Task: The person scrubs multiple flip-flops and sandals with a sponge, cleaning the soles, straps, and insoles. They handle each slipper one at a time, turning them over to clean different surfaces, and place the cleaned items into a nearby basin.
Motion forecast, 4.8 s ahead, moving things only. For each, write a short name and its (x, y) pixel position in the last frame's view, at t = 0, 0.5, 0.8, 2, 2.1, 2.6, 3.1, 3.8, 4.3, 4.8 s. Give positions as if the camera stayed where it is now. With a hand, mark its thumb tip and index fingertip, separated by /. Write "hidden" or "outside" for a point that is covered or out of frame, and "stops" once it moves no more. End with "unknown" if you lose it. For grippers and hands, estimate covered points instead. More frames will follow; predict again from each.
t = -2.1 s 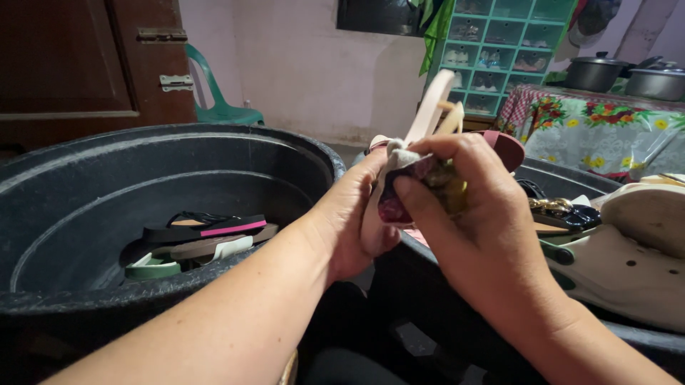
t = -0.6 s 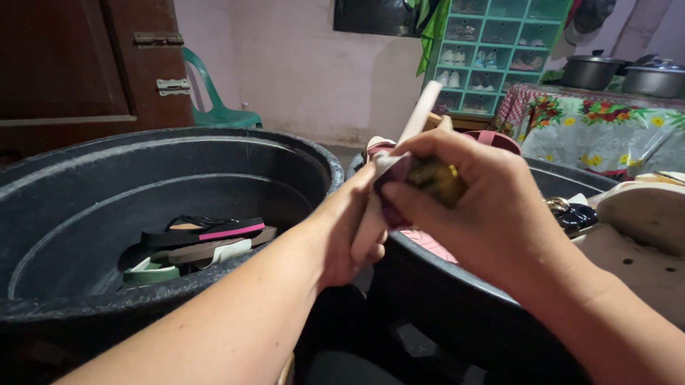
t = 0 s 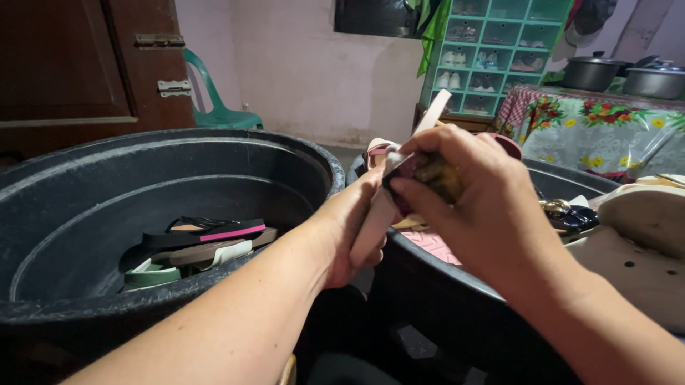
beige flip-flop with tan straps: (398, 171) (408, 185) (418, 194) (438, 202) (446, 202) (440, 171) (443, 206) (417, 191) (410, 184) (411, 185)
yellow and purple sponge: (423, 176) (441, 171) (482, 144) (506, 132) (538, 122) (532, 157) (535, 160) (478, 181) (464, 189) (466, 190)
left hand: (391, 153)/(402, 196) (400, 168)/(411, 208) (412, 174)/(416, 215) (434, 188)/(432, 233) (435, 190)/(441, 234) (407, 147)/(459, 194) (411, 178)/(443, 201) (406, 179)/(419, 182) (397, 174)/(411, 179) (398, 175)/(411, 182)
right hand: (411, 189)/(422, 155) (422, 181)/(438, 150) (450, 148)/(470, 126) (487, 150)/(491, 127) (532, 140)/(530, 113) (544, 144)/(531, 144) (535, 150)/(527, 152) (482, 170)/(471, 169) (465, 174)/(455, 177) (465, 176)/(457, 179)

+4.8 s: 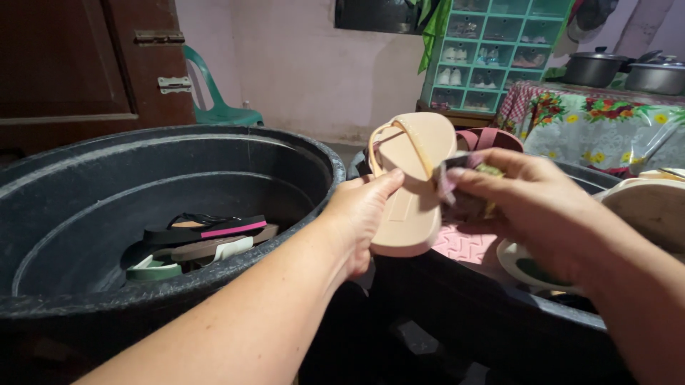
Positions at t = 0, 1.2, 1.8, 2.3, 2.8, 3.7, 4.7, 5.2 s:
beige flip-flop with tan straps: (411, 182) (424, 178) (427, 178) (369, 159) (367, 158) (438, 156) (444, 175) (458, 187)
yellow and purple sponge: (467, 186) (480, 182) (486, 182) (444, 204) (444, 214) (450, 189) (480, 168) (525, 136)
left hand: (398, 171)/(411, 179) (410, 168)/(433, 181) (410, 167)/(435, 178) (370, 150)/(416, 151) (384, 160)/(412, 156) (422, 148)/(433, 160) (425, 161)/(454, 192) (465, 183)/(461, 205)
right hand: (465, 172)/(458, 175) (478, 163)/(470, 169) (487, 165)/(474, 166) (438, 206)/(430, 189) (425, 222)/(431, 195) (428, 203)/(430, 177) (461, 173)/(468, 146) (509, 144)/(517, 127)

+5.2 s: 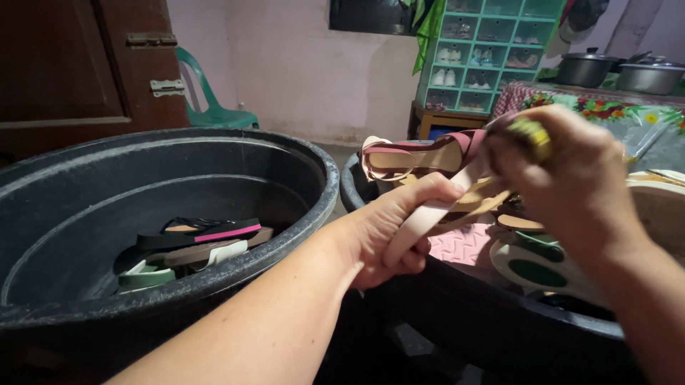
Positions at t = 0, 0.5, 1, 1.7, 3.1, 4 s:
beige flip-flop with tan straps: (452, 190) (450, 197) (449, 207) (455, 177) (426, 184) (420, 181)
yellow and purple sponge: (518, 139) (553, 137) (552, 131) (558, 148) (446, 180) (440, 197)
left hand: (458, 187)/(455, 209) (441, 188)/(440, 216) (435, 190)/(451, 219) (425, 153)/(474, 183) (390, 149)/(457, 183) (372, 143)/(448, 173)
right hand: (502, 147)/(510, 130) (530, 130)/(534, 121) (543, 126)/(539, 122) (572, 131)/(533, 136) (421, 189)/(429, 163) (409, 211)/(417, 185)

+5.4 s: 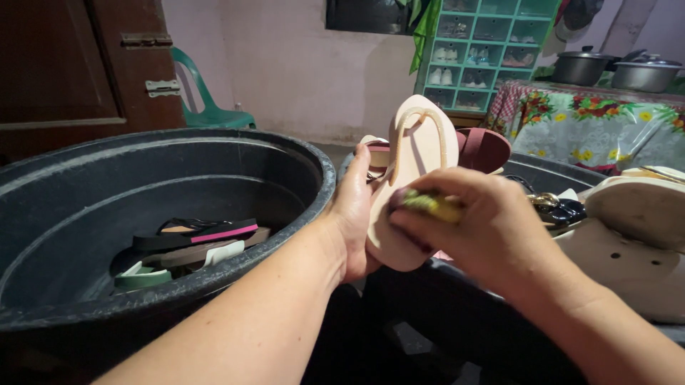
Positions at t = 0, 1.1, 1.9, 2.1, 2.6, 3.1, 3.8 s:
yellow and purple sponge: (424, 206) (418, 206) (409, 217) (428, 201) (412, 211) (411, 214) (423, 201)
right hand: (396, 223)/(404, 196) (396, 222)/(401, 196) (391, 234)/(391, 205) (404, 214)/(409, 186) (392, 231)/(392, 204) (392, 229)/(395, 205) (399, 214)/(406, 189)

